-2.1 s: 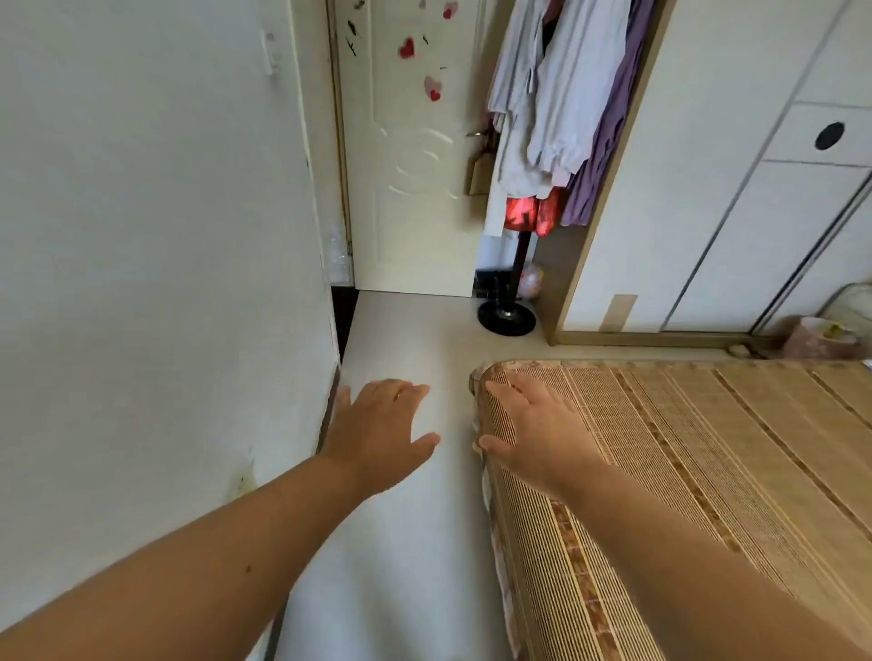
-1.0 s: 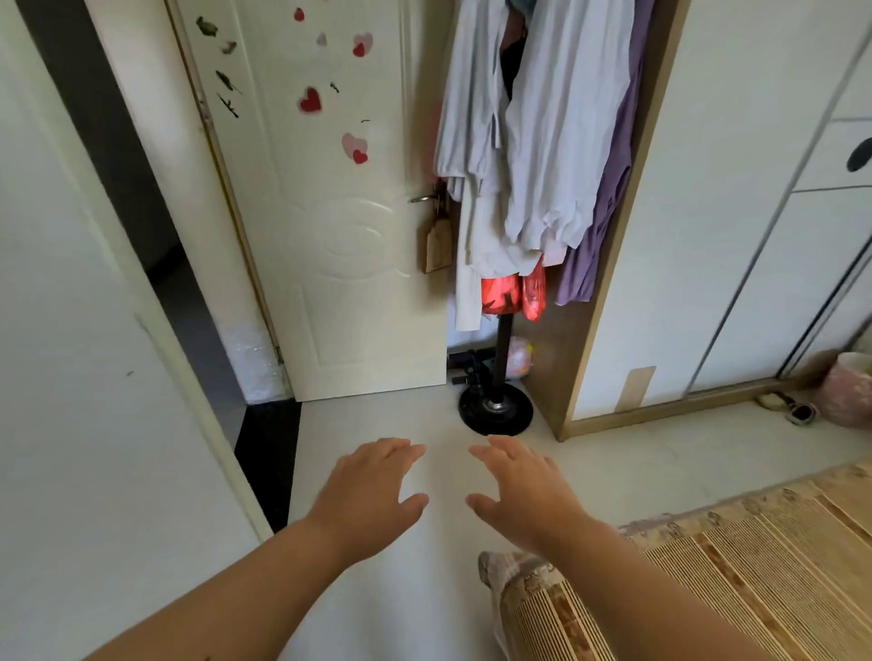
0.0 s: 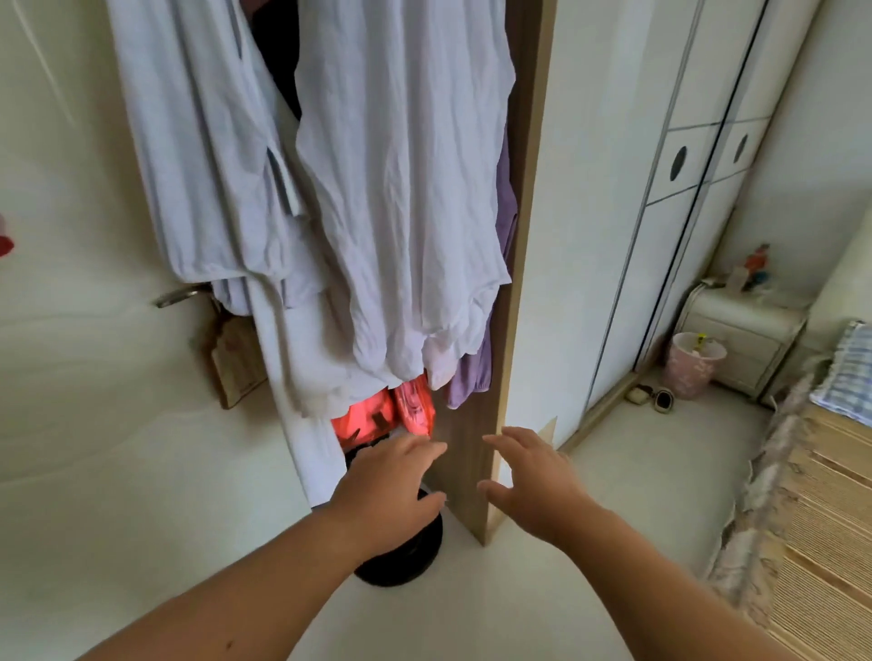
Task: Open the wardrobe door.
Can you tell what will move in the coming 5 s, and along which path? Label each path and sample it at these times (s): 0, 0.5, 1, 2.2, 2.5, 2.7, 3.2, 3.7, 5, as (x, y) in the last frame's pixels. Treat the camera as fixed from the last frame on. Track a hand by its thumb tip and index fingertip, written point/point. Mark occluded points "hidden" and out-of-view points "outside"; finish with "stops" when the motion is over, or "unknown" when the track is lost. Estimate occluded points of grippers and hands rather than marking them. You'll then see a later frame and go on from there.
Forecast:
white sliding wardrobe door: (593, 191) (593, 191) (593, 191) (605, 11) (604, 17) (612, 16) (642, 18) (702, 6) (755, 1)
left hand: (445, 490)/(445, 438) (527, 382)/(532, 348) (622, 243)/(618, 211) (585, 47)/outside (585, 46)/outside (584, 35)/outside (584, 21)/(587, 27) (630, 36)/outside (686, 63)/(682, 19)
right hand: (476, 480)/(482, 430) (537, 374)/(546, 342) (618, 237)/(620, 207) (581, 37)/outside (586, 40)/outside (591, 40)/outside (616, 45)/(614, 5) (639, 25)/outside (677, 43)/(696, 1)

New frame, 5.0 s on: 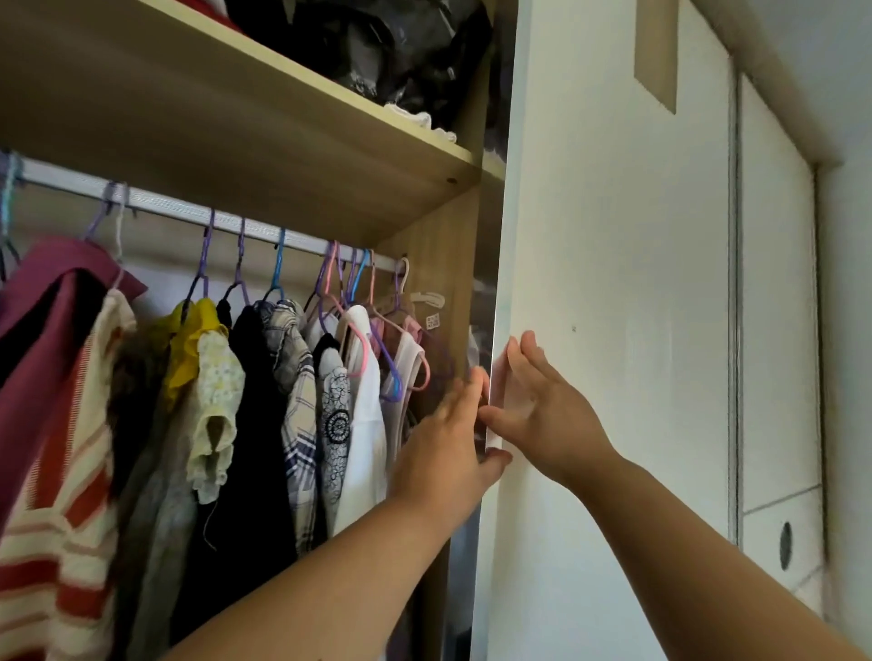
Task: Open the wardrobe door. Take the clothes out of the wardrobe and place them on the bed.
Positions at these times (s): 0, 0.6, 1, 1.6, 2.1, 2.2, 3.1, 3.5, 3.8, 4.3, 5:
white sliding wardrobe door: (620, 341) (657, 364) (519, 318) stops
left hand: (511, 443)/(477, 357) (480, 460)/(450, 363) (56, 557)/(82, 400) unknown
right hand: (474, 401)/(509, 328) (469, 418)/(499, 346) (179, 526)/(184, 411) outside outside outside outside (52, 517)/outside outside unknown

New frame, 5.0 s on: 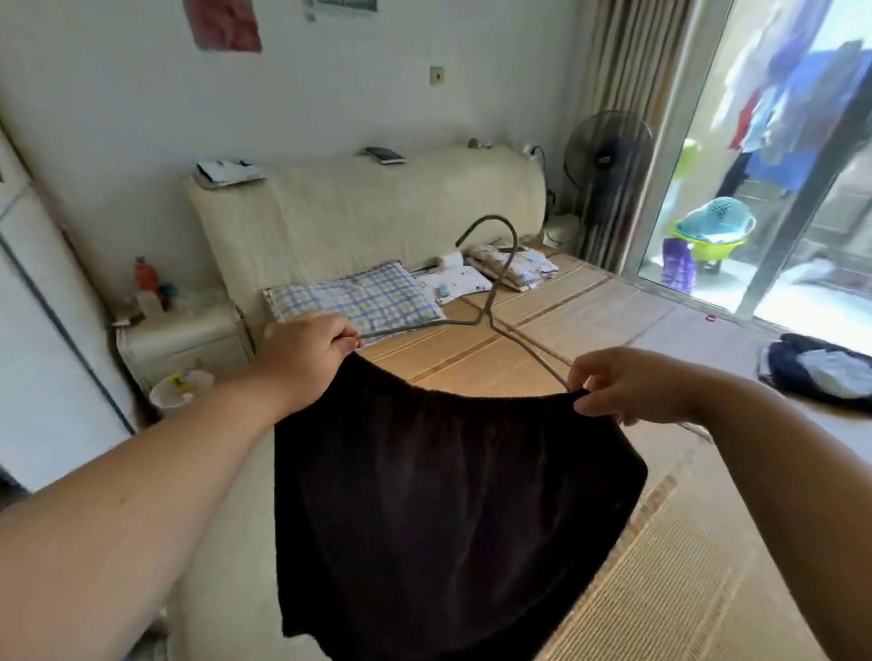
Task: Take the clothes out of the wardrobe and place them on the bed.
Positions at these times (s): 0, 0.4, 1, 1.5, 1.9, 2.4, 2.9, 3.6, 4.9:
black trousers on a white hanger: (443, 518) (687, 576) (668, 601) (659, 596) (598, 558) stops
left hand: (353, 335)/(357, 341) (627, 380)/(626, 388) (663, 473)/(664, 484) (659, 501)/(652, 470) (617, 452)/(613, 407) (356, 400)/(322, 325) outside unknown
right hand: (577, 409)/(572, 402) (864, 495)/(868, 489) (815, 572)/(817, 574) (738, 550)/(745, 519) (645, 453)/(634, 413) (364, 378)/(338, 322) outside unknown

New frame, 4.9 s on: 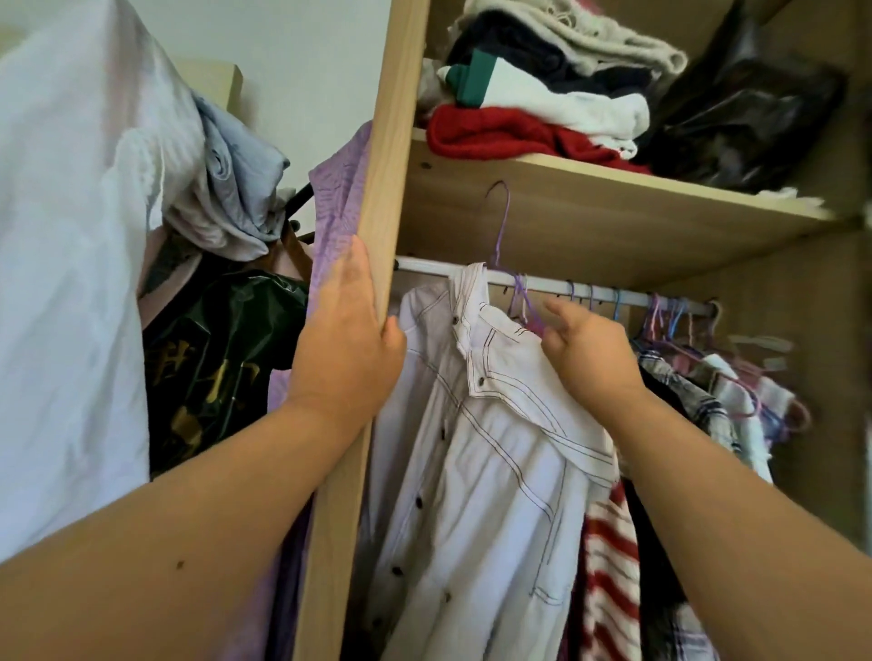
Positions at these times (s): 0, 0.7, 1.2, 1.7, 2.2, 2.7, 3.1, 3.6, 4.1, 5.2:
white buttoned shirt on a purple hanger: (484, 477) outside hidden hidden hidden hidden hidden hidden hidden hidden
left hand: (386, 310)/(350, 231) (657, 580)/(651, 580) outside unknown
right hand: (553, 326)/(541, 299) outside unknown

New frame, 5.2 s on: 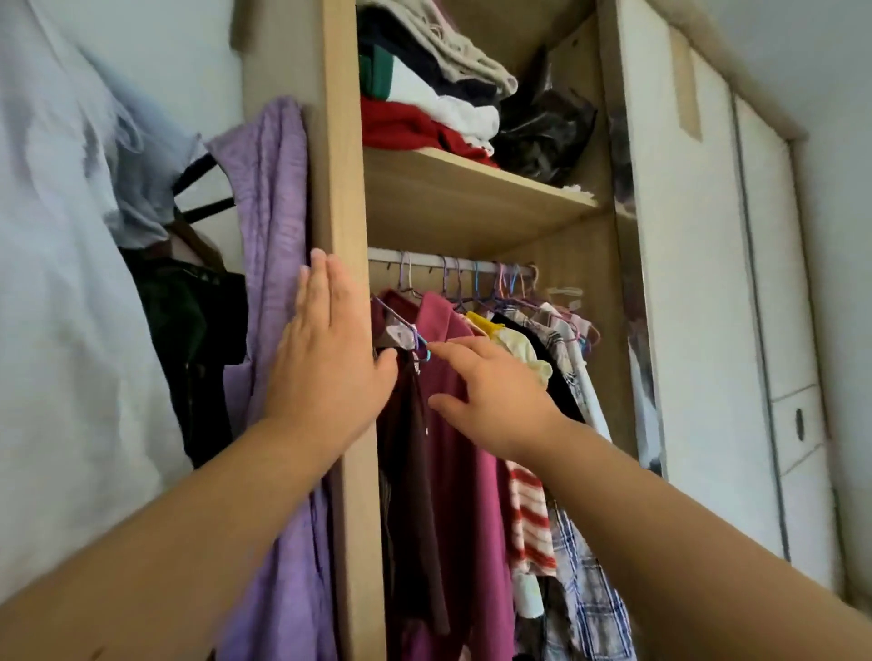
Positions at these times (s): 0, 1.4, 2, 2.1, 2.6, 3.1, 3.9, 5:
maroon striped shorts on a purple hanger: (409, 491) (405, 441) (614, 586) (638, 613) outside hidden hidden hidden
left hand: (391, 346)/(327, 250) (361, 281)/(318, 212) (500, 388)/(473, 343) (515, 406)/(499, 377) (709, 622)/(713, 647) unknown
right hand: (428, 394)/(428, 336) (447, 303)/(444, 309) (661, 416)/(657, 416) (703, 442)/(695, 438) outside unknown

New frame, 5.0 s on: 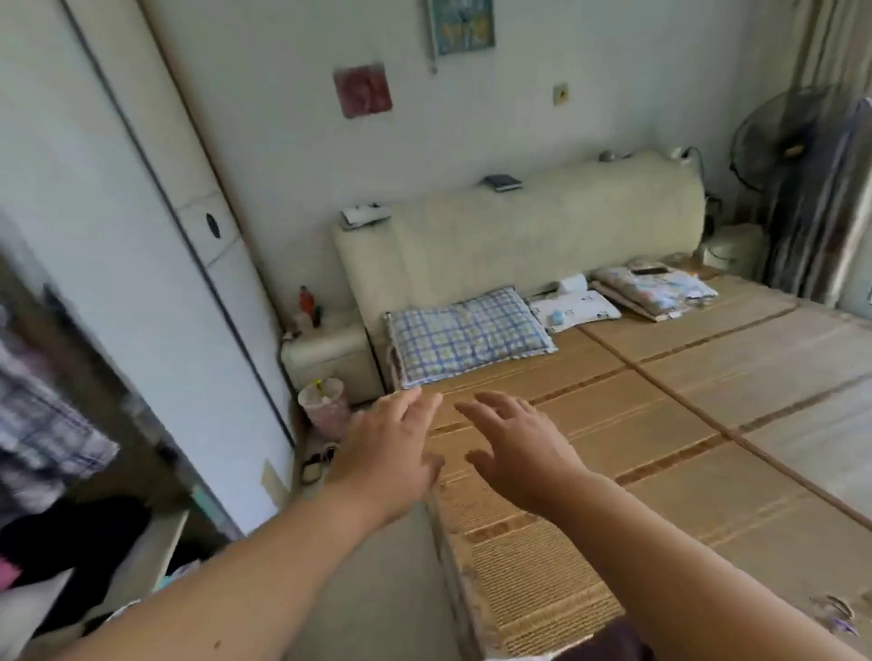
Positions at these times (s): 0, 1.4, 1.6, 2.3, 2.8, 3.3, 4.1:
right hand: (462, 448)/(450, 390) outside outside outside outside (15, 284)/outside outside

